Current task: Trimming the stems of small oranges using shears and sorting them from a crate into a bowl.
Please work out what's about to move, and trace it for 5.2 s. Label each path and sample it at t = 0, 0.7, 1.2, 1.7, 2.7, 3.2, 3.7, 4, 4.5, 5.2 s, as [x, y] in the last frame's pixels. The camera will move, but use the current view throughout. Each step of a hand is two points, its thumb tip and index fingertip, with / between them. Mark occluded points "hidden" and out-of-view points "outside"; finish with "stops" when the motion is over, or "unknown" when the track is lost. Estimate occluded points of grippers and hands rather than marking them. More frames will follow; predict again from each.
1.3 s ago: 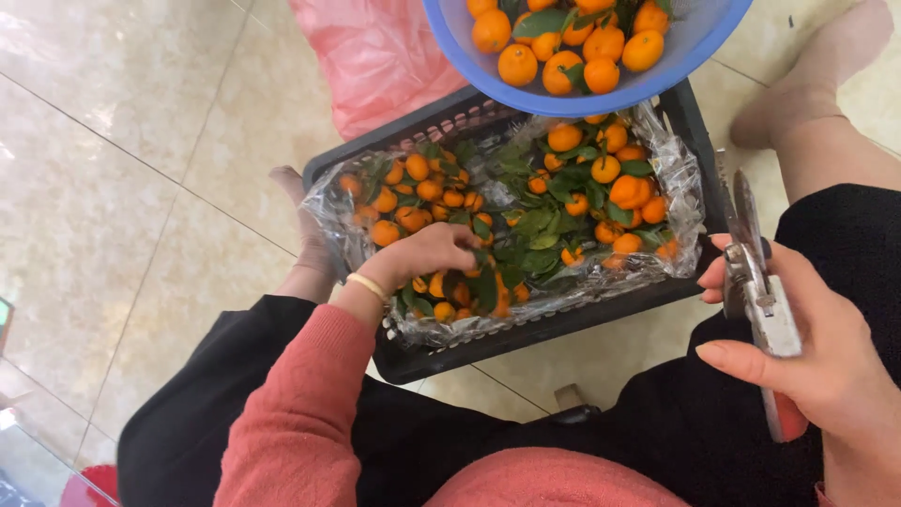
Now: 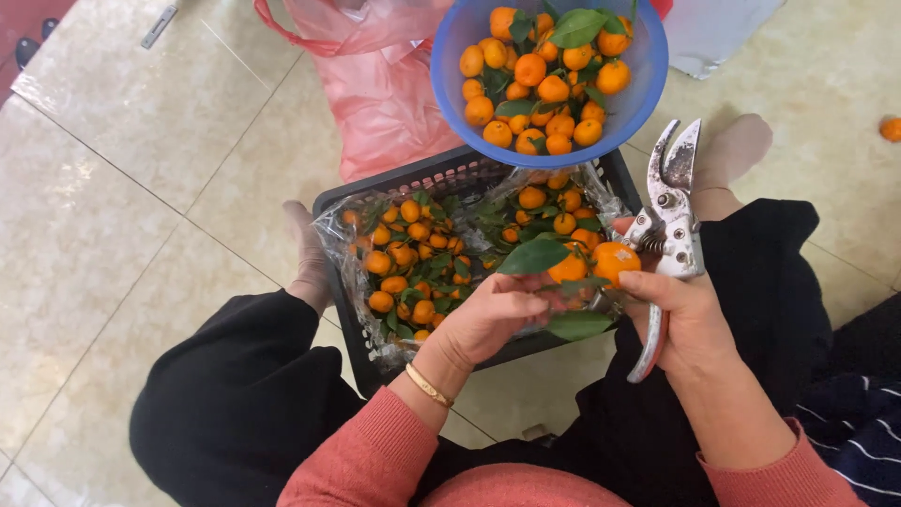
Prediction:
metal pruning shears with red handles: [673, 230] [653, 312] [596, 303] [604, 302] [650, 272] [699, 212] [707, 194] [750, 209] [708, 215] [700, 230]
leafy sprig of small oranges: [580, 268] [516, 220] [527, 229] [541, 254] [540, 251] [531, 222] hidden hidden hidden hidden
larger blemished orange with leaves: hidden hidden hidden hidden hidden hidden hidden hidden [488, 304] [533, 218]
left hand: [536, 303]/[552, 271] [500, 237]/[486, 209] [519, 258]/[499, 222] [540, 266]/[534, 234] [530, 252]/[543, 233] [510, 216]/[539, 205] [531, 116]/[511, 64] [475, 294]/[467, 299] [477, 306]/[473, 299] [530, 241]/[529, 195]
right hand: [621, 288]/[622, 225] [639, 368]/[611, 294] [600, 345]/[617, 278] [638, 339]/[632, 282] [664, 316]/[678, 280] [675, 273]/[706, 192] [672, 252]/[707, 175] [709, 266]/[728, 210] [665, 269]/[690, 177] [674, 295]/[694, 198]

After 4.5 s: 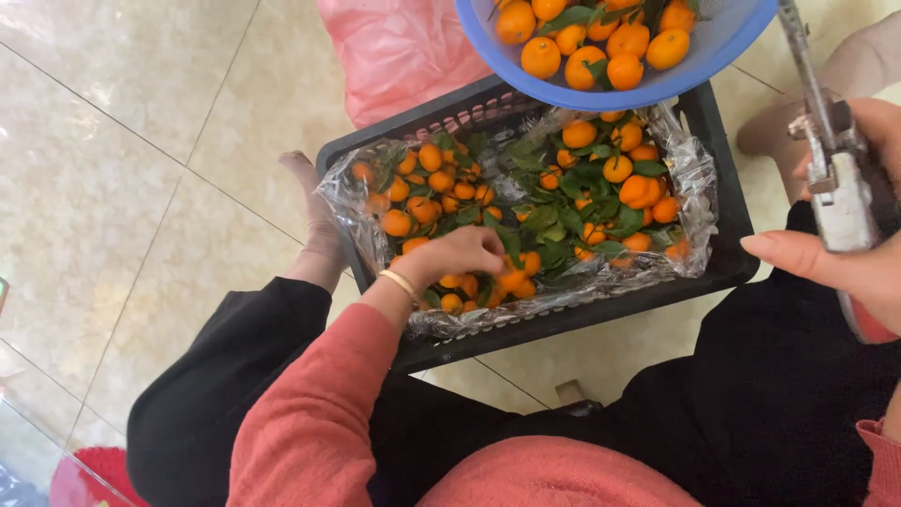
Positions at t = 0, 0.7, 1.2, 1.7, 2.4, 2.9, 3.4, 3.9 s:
metal pruning shears with red handles: [839, 176] [837, 210] [838, 219] [841, 222] [834, 225] [825, 228] [818, 236] [843, 216]
larger blemished orange with leaves: [515, 268] [583, 196] [590, 156] [543, 120] [529, 131] [550, 110] [545, 111] [540, 107]
left hand: [502, 272]/[498, 260] [577, 228]/[579, 163] [621, 206]/[610, 83] [520, 135]/[532, 42] [477, 122]/[519, 98] [495, 115]/[520, 97] [496, 122]/[515, 75] [531, 135]/[524, 82]
right hand: [757, 247]/[819, 118] [778, 298]/[836, 160] [769, 305]/[835, 166] [769, 308]/[838, 170] [764, 311]/[831, 176] [761, 312]/[823, 180] [760, 318]/[820, 184] [784, 302]/[847, 162]

